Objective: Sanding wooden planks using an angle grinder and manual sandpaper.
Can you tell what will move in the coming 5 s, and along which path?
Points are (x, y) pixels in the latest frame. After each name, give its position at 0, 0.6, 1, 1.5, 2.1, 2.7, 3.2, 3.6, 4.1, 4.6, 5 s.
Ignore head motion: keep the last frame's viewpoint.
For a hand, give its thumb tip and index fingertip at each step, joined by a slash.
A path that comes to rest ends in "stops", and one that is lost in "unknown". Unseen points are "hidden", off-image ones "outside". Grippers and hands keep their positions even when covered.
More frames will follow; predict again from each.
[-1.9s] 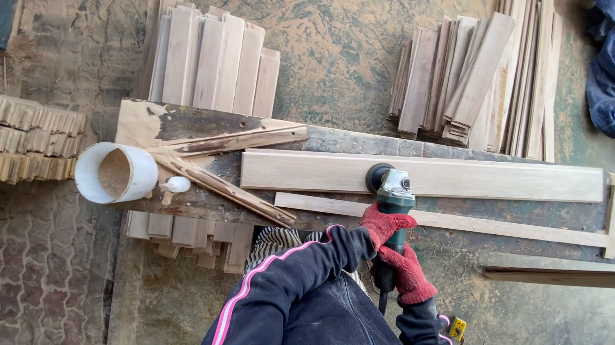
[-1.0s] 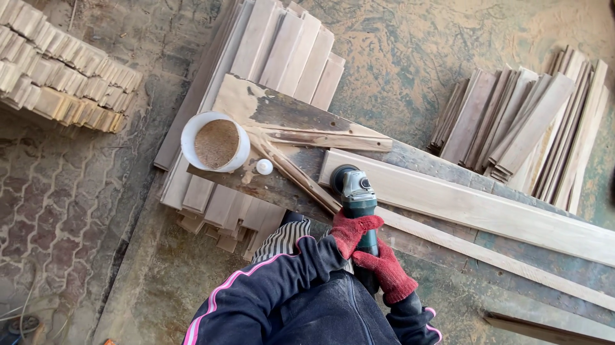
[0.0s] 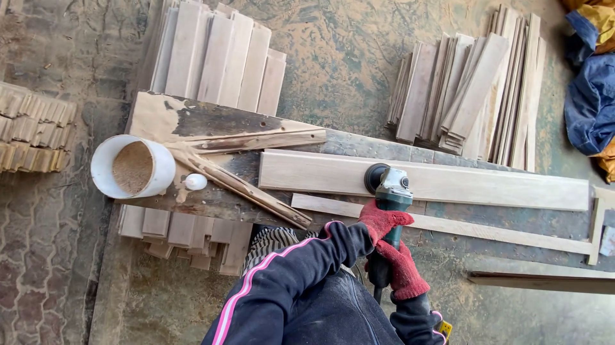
teal angle grinder: (390, 213) (324, 209) (293, 203) (392, 204) (365, 203) (326, 194) (443, 205) (420, 203) (317, 188) (350, 189) (420, 207)
left hand: (406, 220)/(394, 210) (339, 215)/(330, 206) (311, 197)/(303, 194) (410, 209)/(398, 199) (381, 207)/(371, 199) (342, 185)/(328, 184) (458, 207)/(442, 198) (440, 208)/(427, 201) (332, 180)/(321, 176) (367, 185)/(354, 181) (438, 213)/(424, 203)
right hand: (380, 244)/(375, 242) (325, 252)/(325, 239) (286, 246)/(296, 232) (386, 237)/(381, 234) (363, 240)/(359, 231) (326, 230)/(332, 218) (436, 237)/(433, 231) (417, 237)/(412, 231) (315, 225)/(322, 218) (346, 227)/(351, 218) (413, 238)/(407, 237)

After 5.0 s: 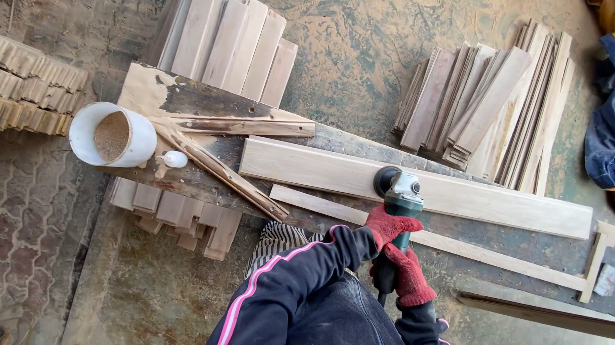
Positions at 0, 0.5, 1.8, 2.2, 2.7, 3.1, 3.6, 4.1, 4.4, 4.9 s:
teal angle grinder: (400, 218) (310, 199) (279, 203) (333, 209) (417, 228) (369, 220) (283, 201) (319, 205) (422, 242) outside
left hand: (415, 226)/(405, 214) (321, 196)/(314, 192) (294, 196)/(289, 196) (354, 207)/(343, 203) (448, 240)/(433, 226) (391, 227)/(380, 219) (358, 214)/(349, 204) (349, 215)/(345, 206) (455, 258)/(438, 244) outside
right hand: (388, 248)/(383, 246) (295, 240)/(304, 230) (270, 240)/(281, 226) (329, 245)/(337, 234) (421, 261)/(415, 259) (370, 258)/(366, 248) (288, 231)/(290, 218) (324, 243)/(324, 226) (422, 278)/(423, 273) outside

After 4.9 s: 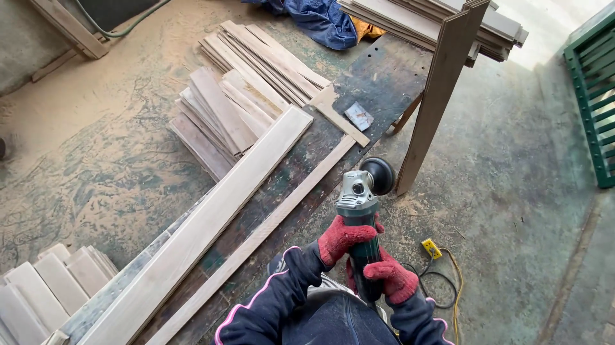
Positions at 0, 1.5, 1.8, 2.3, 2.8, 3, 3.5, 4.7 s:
teal angle grinder: (360, 225) (282, 142) stops
wide long wooden plank: (200, 228) (224, 226) (237, 231) (242, 241) (227, 246) (224, 247) (222, 249) (218, 250)
small piece of sandpaper: (358, 116) (356, 109) (359, 106) (309, 144) (259, 192) (243, 213) (236, 213) (168, 267)
left hand: (368, 234)/(376, 215) (285, 159)/(270, 154) (261, 203)/(242, 205) (158, 288)/(122, 295) (153, 284)/(124, 287) (155, 284)/(124, 287) (155, 282)/(125, 285) (147, 287)/(124, 288)
right hand: (370, 271)/(354, 253) (357, 115)/(362, 99) (364, 117)/(359, 109) (308, 158)/(306, 150) (254, 217)/(254, 193) (242, 248)/(235, 221) (237, 251)/(229, 228) (182, 291)/(168, 270)

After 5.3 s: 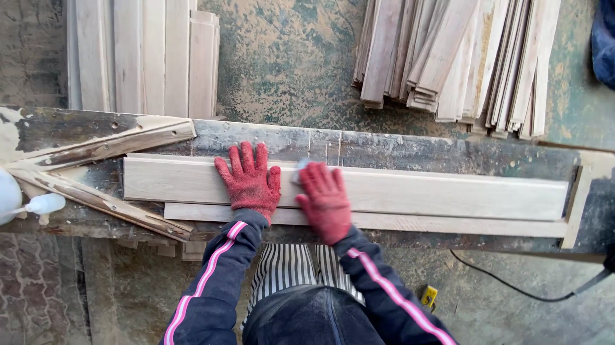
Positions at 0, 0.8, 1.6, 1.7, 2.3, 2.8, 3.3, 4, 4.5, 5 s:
wide long wooden plank: (346, 189) (335, 185) (341, 187) (337, 187) (334, 189) (330, 188) (333, 189) (336, 186) (352, 187) (347, 185)
small piece of sandpaper: (306, 172) (388, 174) (339, 184) (413, 189) (410, 184) (431, 186) (398, 207) (456, 195) (540, 196) (552, 186)
left hand: (277, 167)/(260, 146) (278, 166)/(260, 146) (277, 166)/(259, 146) (278, 166)/(259, 146) (277, 169)/(259, 148) (275, 168)/(258, 147) (276, 169)/(258, 148) (274, 168)/(255, 147) (371, 200)/(348, 170) (371, 209)/(351, 173)
right hand: (301, 195)/(308, 169) (354, 192)/(366, 174) (356, 195)/(347, 178) (409, 211)/(403, 191) (390, 192)/(399, 181) (415, 190)/(422, 187) (389, 217)/(394, 205) (434, 205)/(441, 194) (509, 196)/(514, 194) (529, 191)/(537, 184)

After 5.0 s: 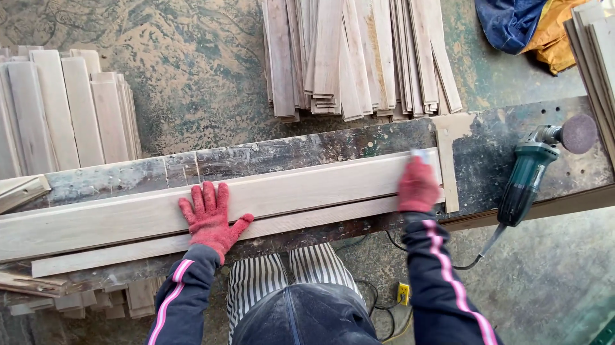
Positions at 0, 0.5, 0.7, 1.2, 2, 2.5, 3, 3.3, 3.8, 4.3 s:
wide long wooden plank: (221, 201) (229, 192) (229, 196) (225, 192) (229, 189) (230, 192) (227, 192) (225, 192) (224, 203) (226, 200)
small piece of sandpaper: (420, 157) (406, 162) (378, 170) (416, 155) (299, 179) (296, 177) (345, 172) (440, 141) (431, 162) (440, 168)
right hand: (403, 166)/(408, 158) (395, 171)/(398, 164) (368, 180)/(372, 172) (397, 165)/(400, 168) (310, 187)/(308, 176) (302, 184)/(300, 170) (345, 179)/(349, 169) (428, 150)/(433, 148) (422, 166)/(428, 161) (426, 176)/(431, 172)

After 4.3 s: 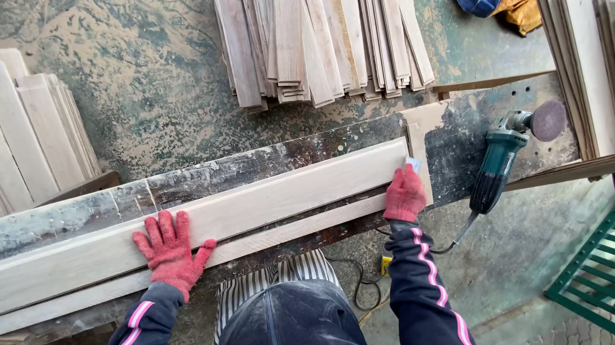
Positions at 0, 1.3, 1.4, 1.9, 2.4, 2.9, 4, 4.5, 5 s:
small piece of sandpaper: (411, 166) (405, 154) (403, 151) (364, 180) (404, 167) (399, 169) (400, 151) (345, 188) (326, 199)
right hand: (397, 174)/(402, 170) (389, 162)/(389, 165) (386, 163)/(390, 160) (359, 186)/(366, 179) (388, 173)/(392, 170) (380, 173)/(382, 170) (378, 158)/(383, 155) (339, 198)/(337, 188) (323, 211)/(320, 200)

